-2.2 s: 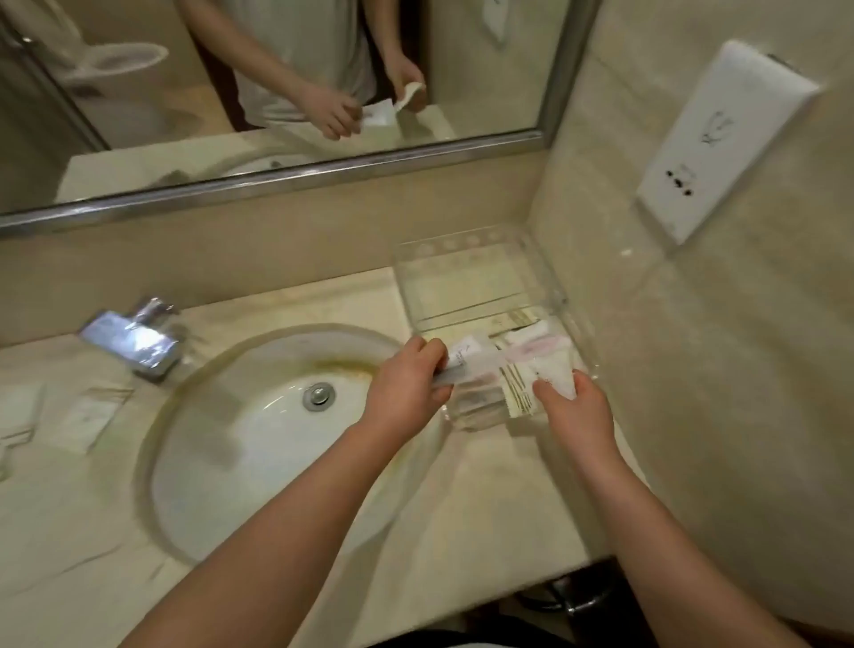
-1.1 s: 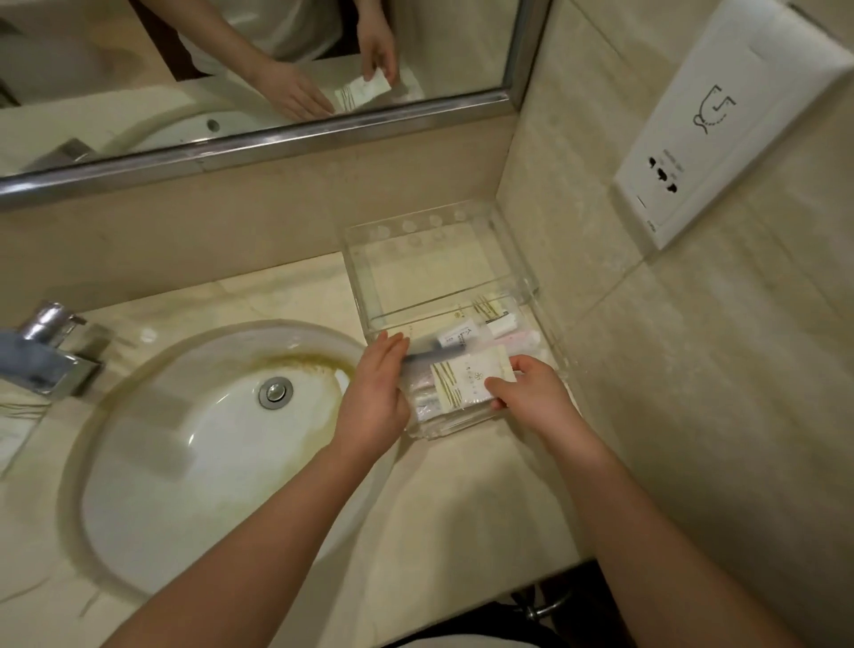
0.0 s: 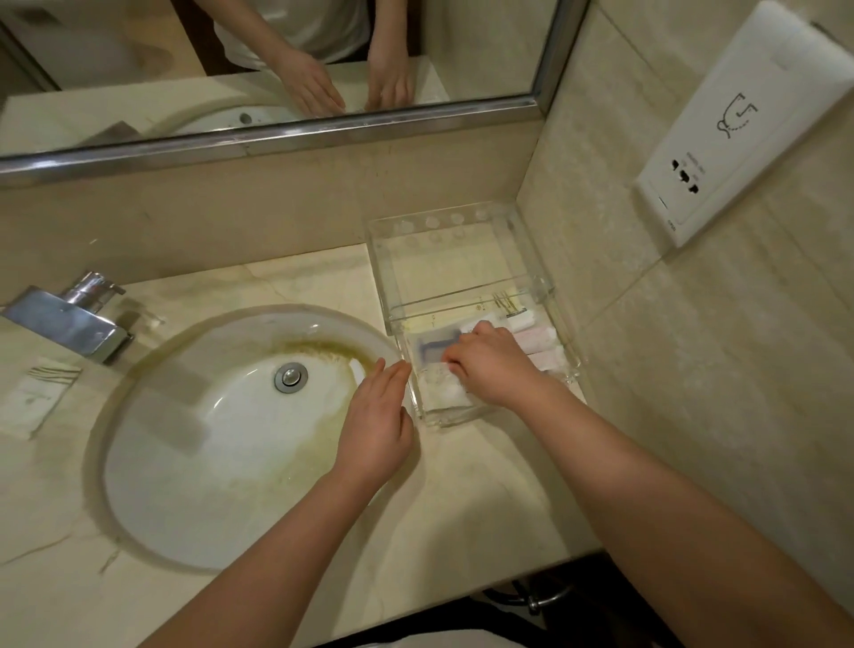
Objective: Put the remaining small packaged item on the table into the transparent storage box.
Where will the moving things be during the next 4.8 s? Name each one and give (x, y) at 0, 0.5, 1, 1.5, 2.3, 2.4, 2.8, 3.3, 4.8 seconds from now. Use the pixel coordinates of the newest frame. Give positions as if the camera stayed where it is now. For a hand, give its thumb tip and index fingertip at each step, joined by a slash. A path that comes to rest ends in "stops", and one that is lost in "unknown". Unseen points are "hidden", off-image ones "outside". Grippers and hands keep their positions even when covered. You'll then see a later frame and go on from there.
cream striped sachet: (35, 397) (35, 397) (35, 397) (35, 397) (26, 400) (18, 408) (4, 401) (174, 398) (526, 362)
cream striped sachet: hidden hidden outside outside outside outside outside (33, 367) (433, 353)
cream striped sachet: outside outside outside outside outside outside outside (72, 376) (454, 368)
left hand: (394, 412)/(404, 367) (426, 439)/(441, 392) (212, 476)/(209, 428) outside outside outside outside (35, 411)/(23, 399) (425, 379)/(429, 375)
right hand: (450, 357)/(445, 360) (476, 400)/(478, 377) (263, 415)/(260, 392) (1, 430)/(36, 394) (15, 415)/(36, 393) (7, 422)/(28, 398) outside/(12, 376) (179, 409)/(190, 389) (529, 360)/(551, 345)

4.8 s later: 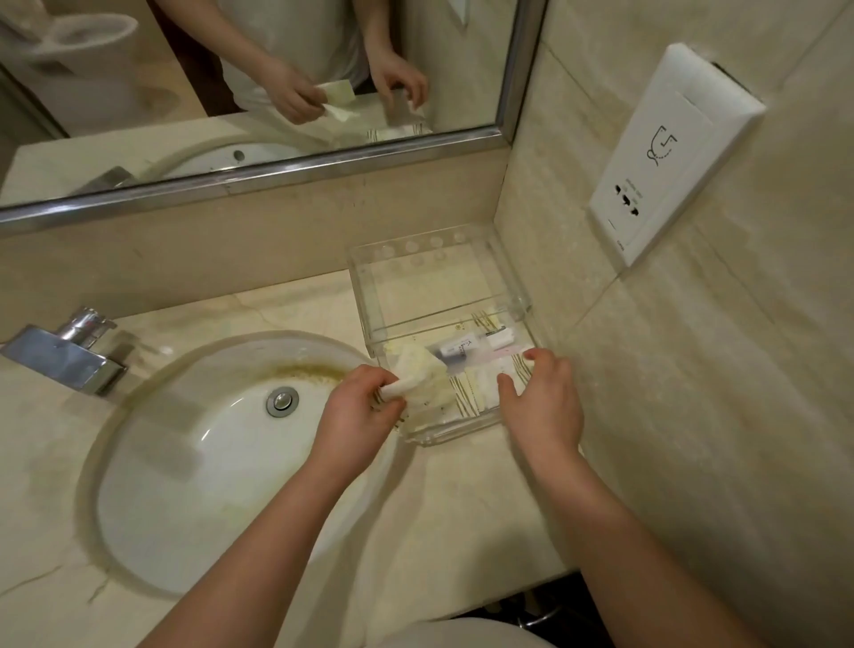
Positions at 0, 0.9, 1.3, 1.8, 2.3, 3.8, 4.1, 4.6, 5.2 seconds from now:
cream striped sachet: (408, 374) (397, 388) (401, 379) (371, 371) (428, 407) (432, 337) (424, 340) (420, 343) (413, 330)
cream striped sachet: (427, 387) (464, 352) (502, 336) (516, 349) (501, 350) (491, 331) (485, 331) (479, 335) (483, 327)
left hand: (400, 400)/(403, 396) (370, 393)/(385, 382) (371, 384)/(385, 371) (368, 405)/(360, 412) (413, 408)/(414, 394) (431, 369)/(436, 359) (430, 385)/(435, 366) (446, 395)/(442, 361) (398, 422)/(370, 418)
right hand: (504, 377)/(526, 362) (471, 365)/(466, 349) (506, 353)/(497, 347) (508, 365)/(504, 355) (492, 361)/(495, 376) (491, 338)/(482, 364) (484, 348)/(488, 347) (469, 354)/(471, 330) (525, 401)/(565, 398)

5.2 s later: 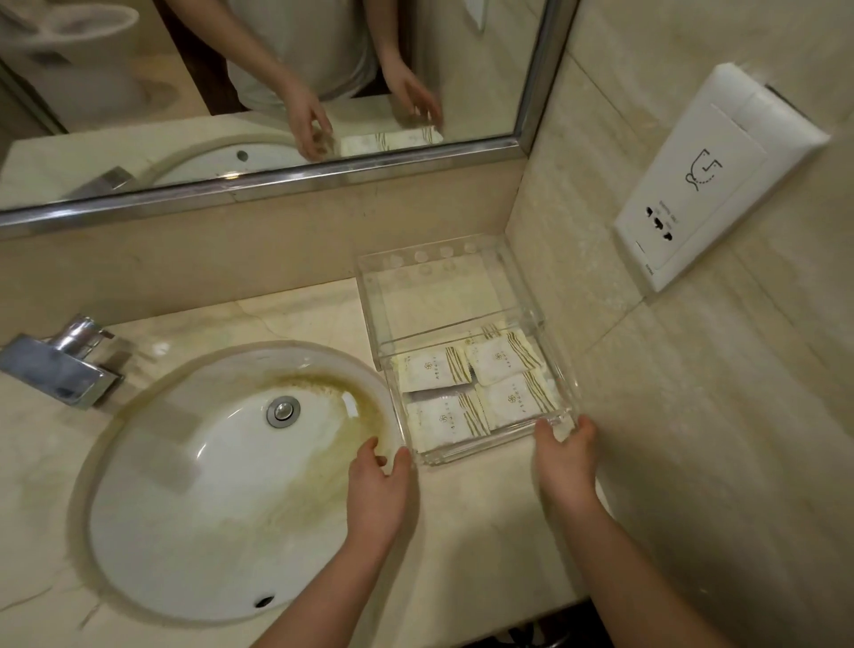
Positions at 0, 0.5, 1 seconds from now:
transparent storage box drawer: (478, 393) (469, 369) (456, 338)
left hand: (407, 443)/(376, 436) (422, 435)/(398, 400) (406, 391)/(365, 363)
right hand: (537, 422)/(578, 419) (530, 398)/(554, 385) (518, 374)/(519, 358)

